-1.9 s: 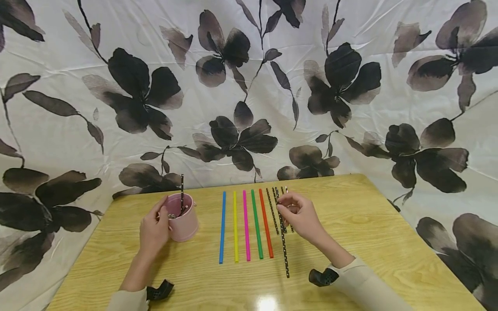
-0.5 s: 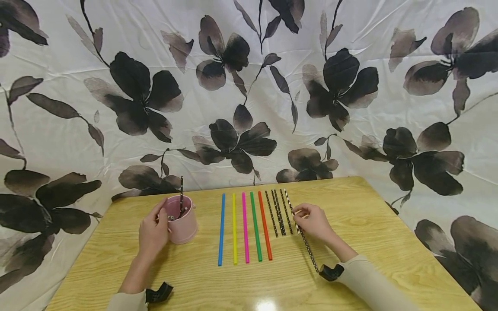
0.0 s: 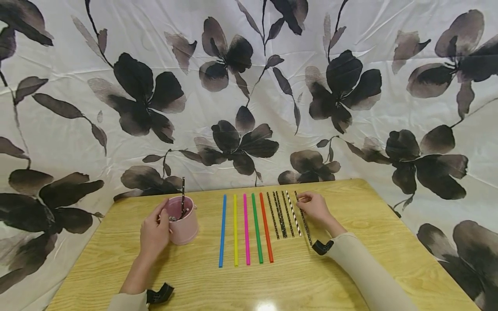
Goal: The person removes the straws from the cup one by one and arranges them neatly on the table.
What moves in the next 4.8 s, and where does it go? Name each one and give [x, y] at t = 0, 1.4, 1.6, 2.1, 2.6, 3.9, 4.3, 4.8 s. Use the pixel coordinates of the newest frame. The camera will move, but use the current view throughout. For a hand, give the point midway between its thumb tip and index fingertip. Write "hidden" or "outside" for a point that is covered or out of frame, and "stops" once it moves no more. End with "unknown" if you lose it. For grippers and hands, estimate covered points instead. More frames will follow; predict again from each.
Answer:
right hand: [289, 199] [286, 196] [286, 196] [285, 197] [286, 197] [285, 197] [285, 196] [271, 186]

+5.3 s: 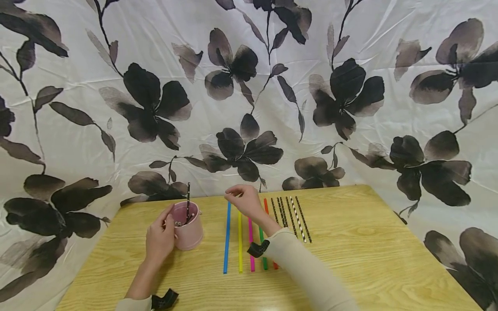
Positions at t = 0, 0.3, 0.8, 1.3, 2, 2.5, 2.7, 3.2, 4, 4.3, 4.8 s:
plain black straw: hidden hidden [189, 220] [200, 212] [276, 190] [305, 193] [311, 196] [318, 210] [314, 218] stops
right hand: [219, 194] [194, 209] [184, 217] [201, 203] [273, 160] [297, 167] [299, 172] [304, 187] [300, 201] stops

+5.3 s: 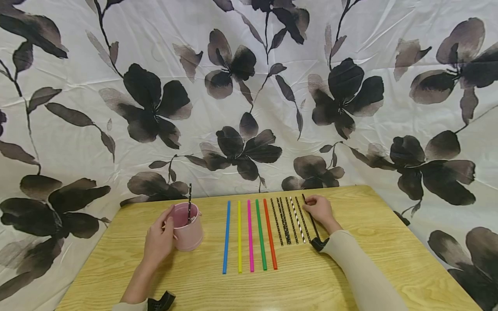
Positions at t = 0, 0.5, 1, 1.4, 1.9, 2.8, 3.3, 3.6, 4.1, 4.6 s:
right hand: [296, 202] [295, 203] [295, 203] [295, 202] [294, 202] [244, 189] [193, 213] [186, 220] [180, 222] [187, 212]

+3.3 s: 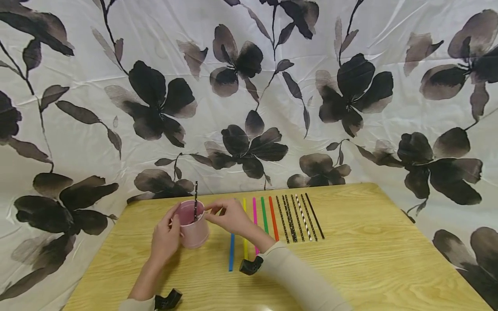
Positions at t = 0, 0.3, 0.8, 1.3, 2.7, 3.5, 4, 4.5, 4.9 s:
black straw with bold white pattern: hidden [199, 218] [194, 220] [199, 212] [295, 192] [323, 205] [323, 210] [323, 214] [322, 215]
right hand: [199, 212] [192, 219] [187, 220] [194, 210] [288, 171] [308, 185] [308, 192] [308, 197] [307, 198]

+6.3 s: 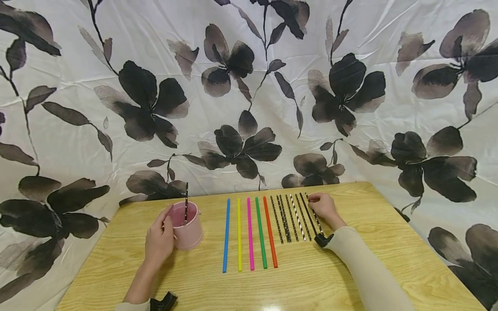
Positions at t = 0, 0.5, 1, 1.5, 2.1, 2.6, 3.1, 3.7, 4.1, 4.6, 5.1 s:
black straw with white stars: hidden hidden hidden hidden [185, 222] [184, 222] [188, 216] [227, 200] [276, 195] [308, 195] [320, 207]
right hand: [301, 199] [300, 199] [288, 190] [225, 199] [179, 221] [177, 222] [182, 214] [225, 172] [268, 169] [295, 173] [304, 186]

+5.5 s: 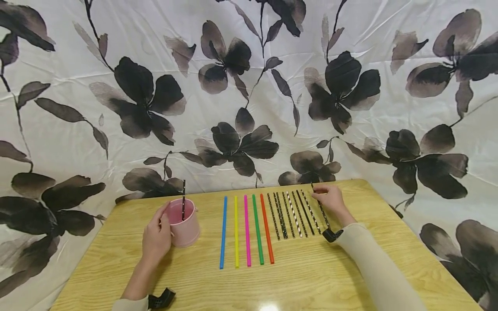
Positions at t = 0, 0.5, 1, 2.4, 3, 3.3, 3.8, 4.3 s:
right hand: [304, 190] [303, 195] [300, 196] [301, 196] [299, 190] [277, 180] [226, 178] [196, 185]

